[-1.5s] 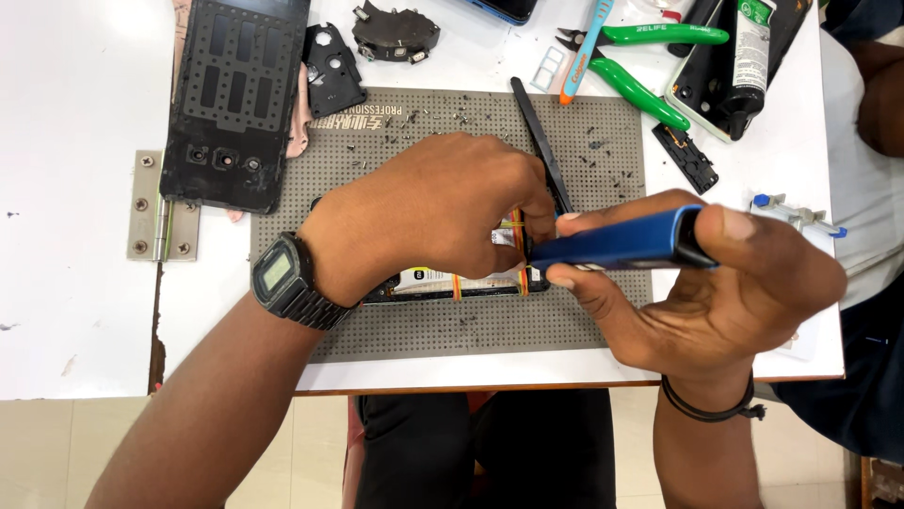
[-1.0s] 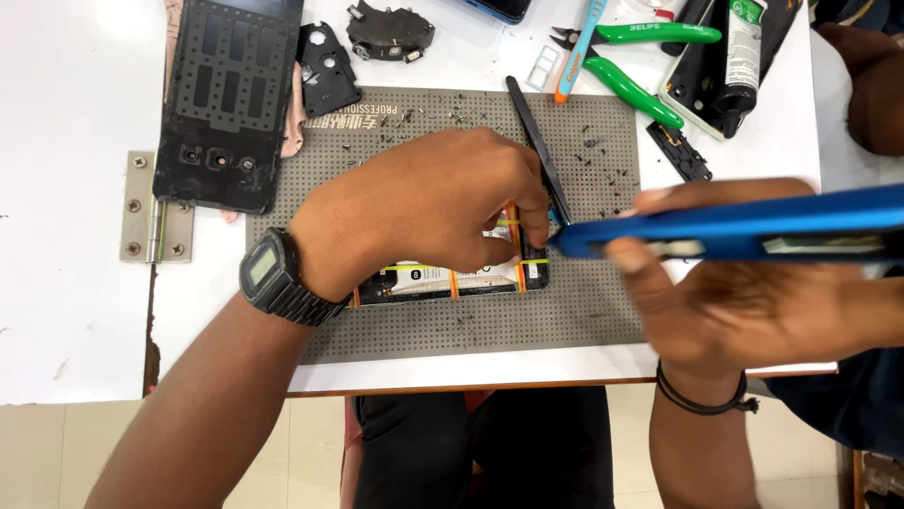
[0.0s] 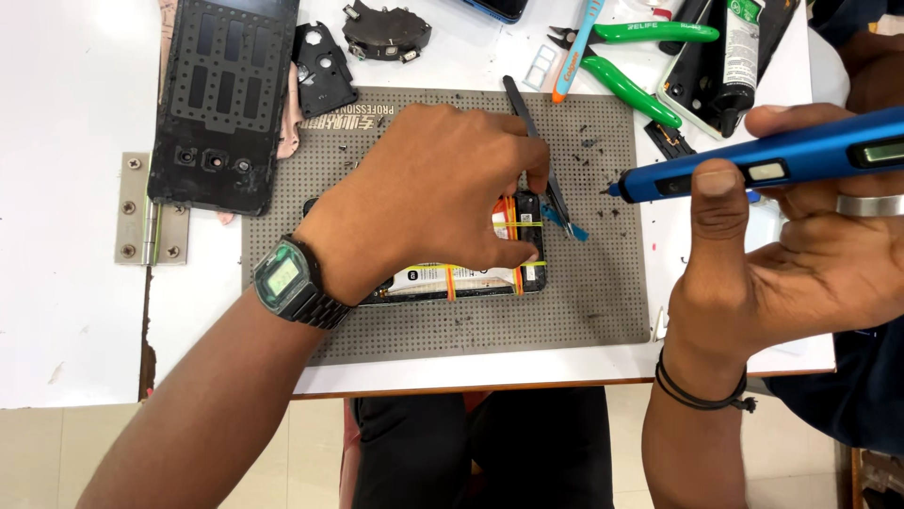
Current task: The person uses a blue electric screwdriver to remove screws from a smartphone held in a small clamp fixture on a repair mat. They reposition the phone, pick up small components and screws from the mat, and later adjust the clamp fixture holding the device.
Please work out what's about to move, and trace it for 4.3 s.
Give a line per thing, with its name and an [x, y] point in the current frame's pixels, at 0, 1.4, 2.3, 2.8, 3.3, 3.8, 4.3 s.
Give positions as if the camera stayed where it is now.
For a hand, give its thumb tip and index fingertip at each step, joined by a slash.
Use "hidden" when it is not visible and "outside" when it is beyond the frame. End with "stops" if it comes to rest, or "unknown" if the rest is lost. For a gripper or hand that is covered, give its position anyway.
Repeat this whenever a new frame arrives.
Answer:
blue electric screwdriver: [770, 163] [736, 180] [679, 276] stops
left hand: [524, 255]/[520, 186] [492, 43]/[485, 39] [590, 286]/[575, 282] [541, 146]/[484, 26] [469, 93]/[432, 59] [437, 31]/[388, 90] [439, 46]/[399, 99]
right hand: [704, 161]/[774, 156] [687, 219]/[763, 150] [661, 293]/[714, 247] [515, 340]/[547, 321] [441, 83]/[470, 89] [416, 112]/[445, 122] [419, 96]/[467, 136]

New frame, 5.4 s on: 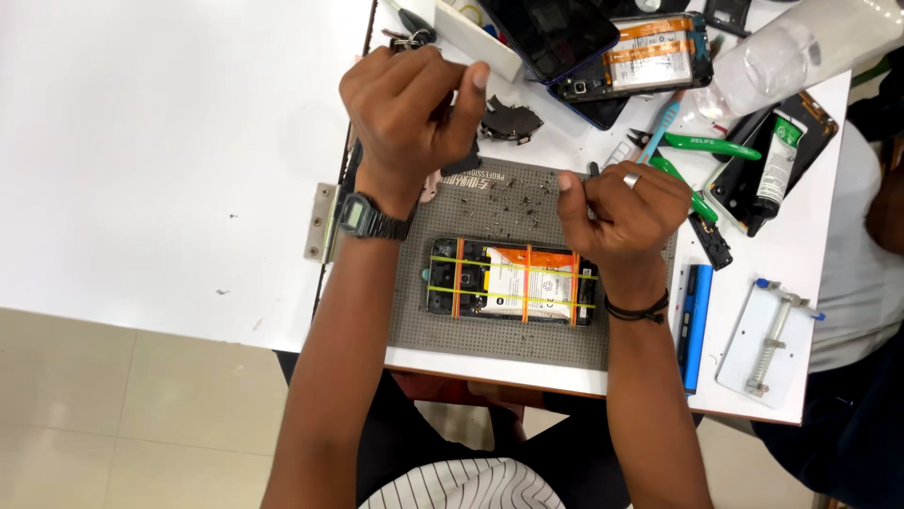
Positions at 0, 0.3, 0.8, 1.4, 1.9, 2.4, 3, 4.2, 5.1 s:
dark grey magnet piece with screws stuck on it: [510, 122] [510, 122] [510, 122] [510, 122] [510, 122] [510, 122] [510, 122] [508, 149] [522, 153]
left hand: [482, 64]/[458, 96] [449, 59]/[421, 98] unknown
right hand: [564, 166]/[591, 212] [557, 164]/[582, 207] [549, 176]/[581, 214] [594, 178]/[633, 226] [629, 176]/[660, 220] [623, 161]/[658, 171] [593, 156]/[604, 147] [533, 177]/[548, 126] [551, 173]/[580, 148]

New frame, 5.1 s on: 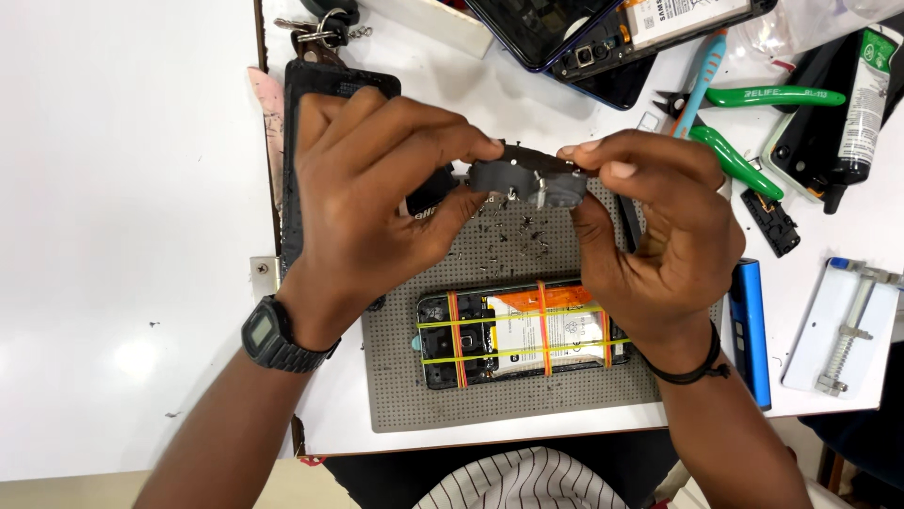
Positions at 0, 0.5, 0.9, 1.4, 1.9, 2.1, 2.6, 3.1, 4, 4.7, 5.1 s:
dark grey magnet piece with screws stuck on it: [527, 178] [524, 209] [505, 214] [503, 213] [497, 211] [488, 215] [485, 217] [493, 174] [495, 168] [500, 179] [473, 155]
left hand: [493, 183]/[489, 147] [461, 217]/[485, 198] [456, 242]/[468, 222] [468, 226]/[469, 230] [451, 211]/[456, 221] [440, 216]/[448, 225] [447, 215]/[443, 221] [454, 161]/[424, 193] [476, 161]/[444, 187] [466, 174]/[445, 190] [437, 169]/[434, 158]
right hand: [570, 189]/[616, 165] [569, 189]/[587, 186] [542, 236]/[574, 197] [541, 229]/[577, 187] [526, 242]/[541, 189] [521, 256]/[533, 204] [536, 233]/[534, 218] [583, 158]/[569, 163] [532, 169]/[542, 158] [538, 156]/[552, 155] [578, 151]/[585, 137]

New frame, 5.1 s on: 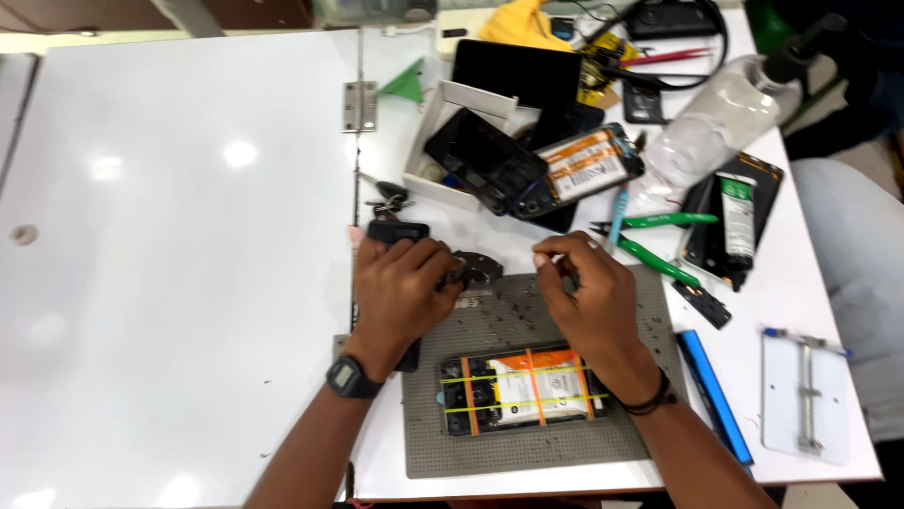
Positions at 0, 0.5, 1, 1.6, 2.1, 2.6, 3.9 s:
blue electric screwdriver: [715, 396] [715, 396] [715, 396] [715, 396] [715, 396] [695, 378] [691, 390]
dark grey magnet piece with screws stuck on it: [476, 269] [482, 248] stops
left hand: [454, 279]/[450, 270] [474, 266]/[462, 241] [490, 277]/[481, 255] [492, 287]/[493, 277] [479, 276]/[478, 274] [466, 277]/[467, 265] [478, 293]/[476, 286]
right hand: [540, 260]/[543, 251] [534, 262]/[533, 250] [530, 268]/[518, 261] [522, 288]/[505, 279] [577, 292]/[582, 273] [681, 404]/[699, 384] [667, 397]/[758, 377]

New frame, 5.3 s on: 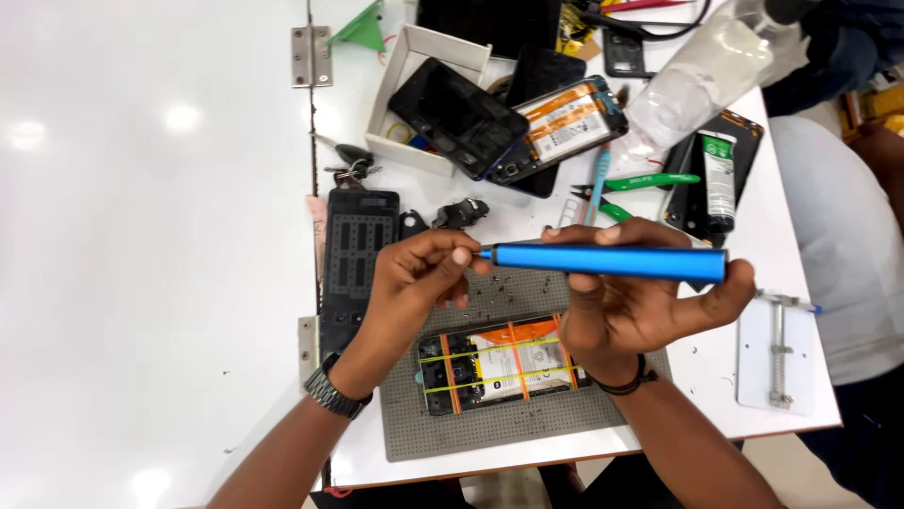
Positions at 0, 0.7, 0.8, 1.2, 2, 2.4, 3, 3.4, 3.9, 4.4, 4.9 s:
blue electric screwdriver: [607, 262] [605, 254] [602, 253] [610, 257] [476, 336] [459, 335] [453, 343] [450, 351] [434, 351] [422, 365] [431, 355]
left hand: [462, 255]/[476, 250] [466, 253]/[480, 252] [469, 250]/[480, 249] [465, 246]/[478, 251] [423, 341]/[439, 335] [416, 353]/[431, 348] [418, 353]/[427, 348] [419, 352]/[428, 350] [419, 353]/[427, 342] [421, 373]/[427, 336] [421, 365]/[433, 331]
right hand: [582, 267]/[739, 273] [577, 259]/[725, 269] [571, 260]/[723, 268] [574, 264]/[734, 274] [483, 353]/[512, 329] [468, 345]/[481, 318] [461, 355]/[472, 332] [458, 365]/[461, 347] [447, 367]/[436, 345] [440, 358]/[415, 346] [449, 353]/[433, 345]

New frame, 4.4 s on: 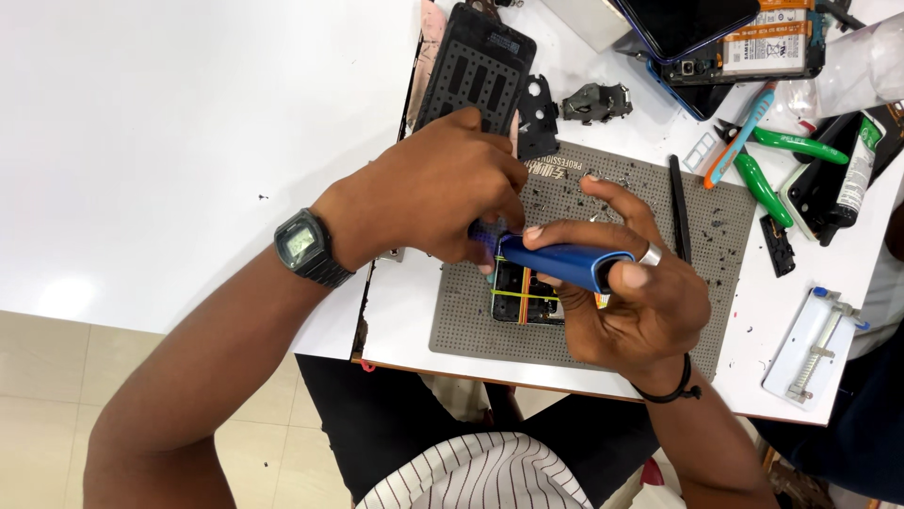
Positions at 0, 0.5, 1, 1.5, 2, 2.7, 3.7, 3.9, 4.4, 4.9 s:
blue electric screwdriver: [564, 263] [567, 255] [564, 254] [565, 271] [563, 282] [570, 275] [582, 274] [580, 275] [801, 245] [790, 193]
left hand: [480, 270]/[502, 233] [481, 262]/[508, 229] [483, 262]/[496, 231] [484, 260]/[502, 236] [482, 265]/[502, 240] [483, 261]/[506, 234] [486, 263]/[505, 233] [485, 263]/[507, 233] [500, 261]/[508, 239] [479, 241]/[477, 244]
right hand: [555, 261]/[593, 238] [559, 259]/[608, 245] [556, 259]/[607, 235] [548, 280]/[603, 251] [544, 313]/[610, 293] [571, 308]/[621, 289] [574, 303]/[639, 276] [564, 297]/[639, 274] [775, 251]/[843, 214] [730, 189]/outside

